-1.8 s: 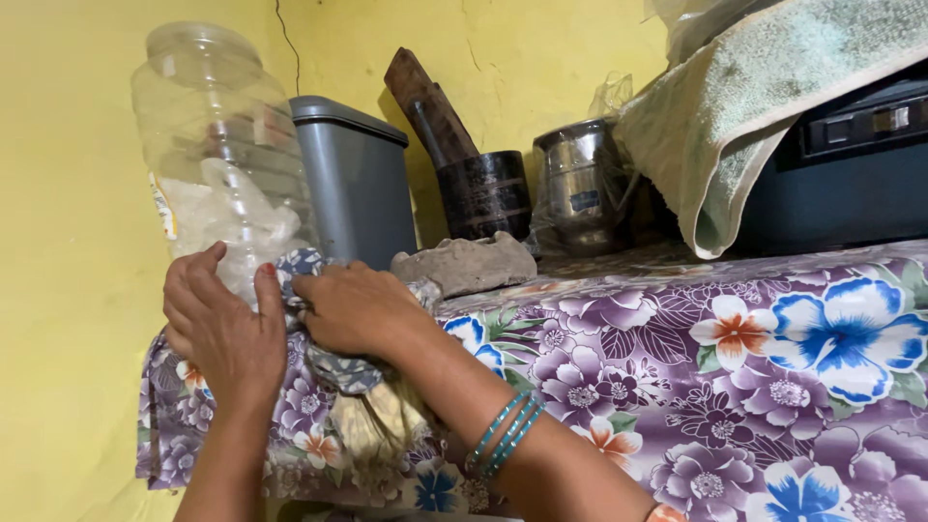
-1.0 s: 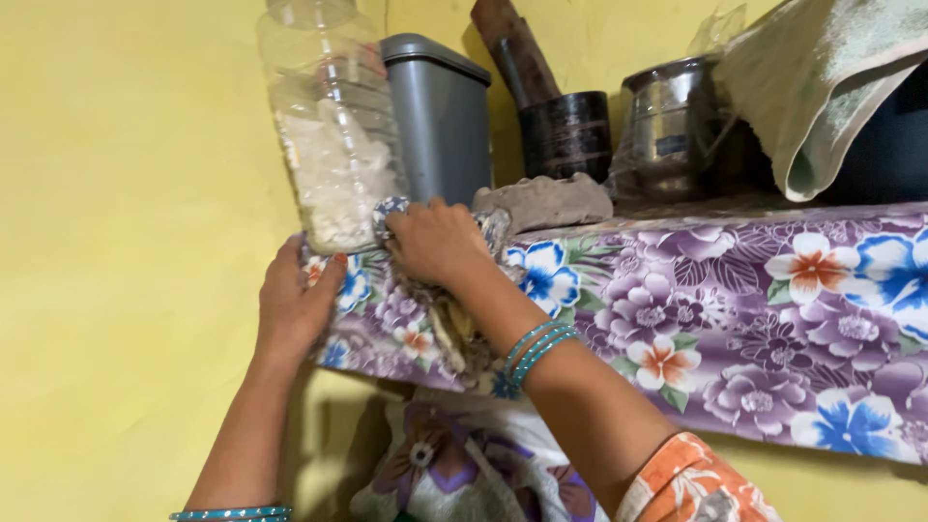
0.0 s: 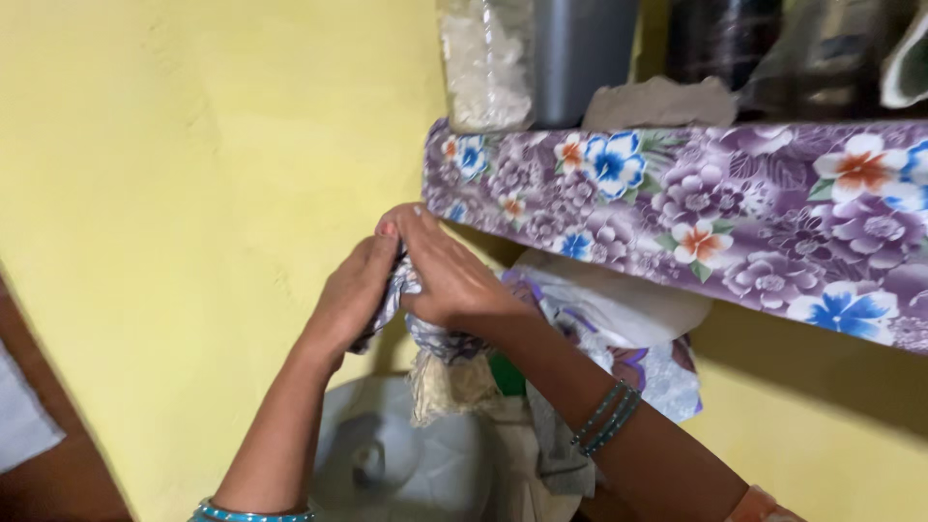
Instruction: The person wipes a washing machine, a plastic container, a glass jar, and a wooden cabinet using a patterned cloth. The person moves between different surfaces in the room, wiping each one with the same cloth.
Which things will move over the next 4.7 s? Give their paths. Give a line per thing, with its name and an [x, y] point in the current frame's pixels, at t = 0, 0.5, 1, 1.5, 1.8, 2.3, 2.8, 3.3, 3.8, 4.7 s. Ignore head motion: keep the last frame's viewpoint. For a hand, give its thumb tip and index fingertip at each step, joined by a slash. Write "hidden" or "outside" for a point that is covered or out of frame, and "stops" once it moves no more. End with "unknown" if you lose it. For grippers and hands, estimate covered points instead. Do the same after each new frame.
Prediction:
blue and white patterned rag: [435, 331] [325, 462] outside outside hidden hidden hidden hidden outside hidden
left hand: [386, 229]/[391, 243] [212, 337]/[229, 380] outside unknown
right hand: [409, 291]/[390, 223] [280, 495]/[253, 327] outside unknown

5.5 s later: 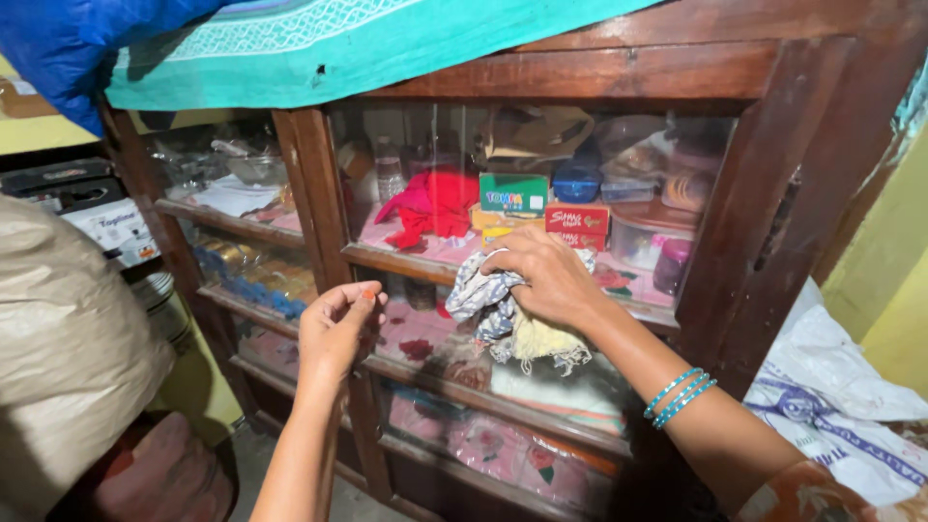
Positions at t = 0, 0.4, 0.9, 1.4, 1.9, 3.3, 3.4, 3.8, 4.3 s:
blue and white patterned rag: [510, 307] [519, 221] [526, 187] [472, 177] [443, 179] [411, 259] [405, 234] [418, 179] [567, 180]
left hand: [368, 295]/[375, 289] [371, 274]/[378, 269] [342, 254]/[346, 247] [327, 235]/[333, 228] [317, 244]/[322, 236] [338, 256]/[344, 251] [338, 252]/[345, 247] [384, 250]/[390, 244] [500, 223]/[486, 205]
right hand: [525, 285]/[490, 270] [537, 218]/[506, 190] [534, 169]/[514, 123] [473, 162]/[452, 122] [438, 164]/[412, 129] [409, 252]/[389, 253] [403, 234]/[380, 230] [422, 176]/[401, 156] [580, 176]/[560, 148]

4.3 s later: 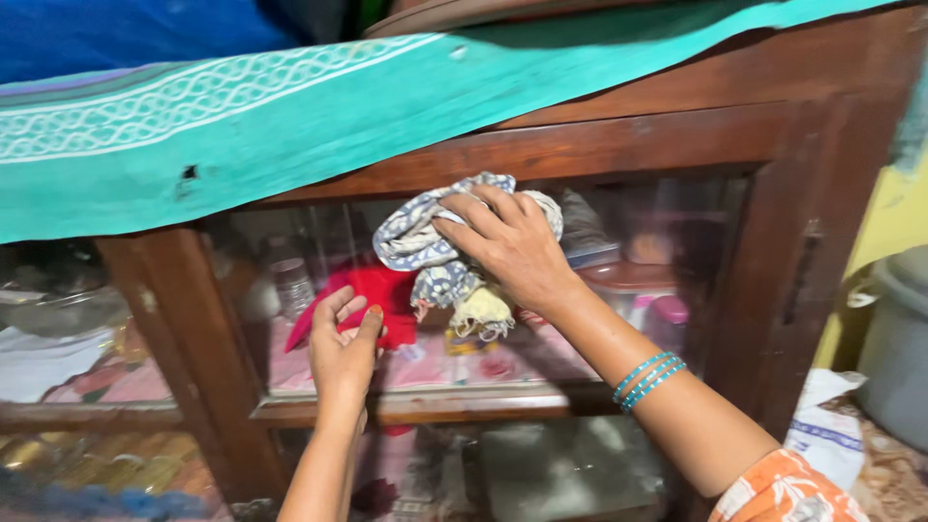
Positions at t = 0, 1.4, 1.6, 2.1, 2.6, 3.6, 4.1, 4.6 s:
blue and white patterned rag: [457, 254] [544, 187] [580, 166] [437, 154] [416, 145] [190, 189] [150, 244] [224, 316]
teal cover cloth with white border pattern: [283, 123] [283, 123] [283, 123] [269, 74] [228, 83] [7, 80] [170, 101] [240, 121]
left hand: [377, 310]/[353, 288] [441, 194]/[394, 153] [427, 178]/[383, 136] [368, 124]/[300, 97] [328, 118]/[283, 88] outside [47, 164]/[39, 153] [189, 256]/[130, 235]
right hand: [470, 247]/[440, 217] [548, 195]/[546, 138] [583, 170]/[578, 117] [447, 166]/[417, 116] [404, 160]/[403, 110] [152, 182]/[128, 139] [103, 244]/[80, 220] [219, 343]/[197, 326]

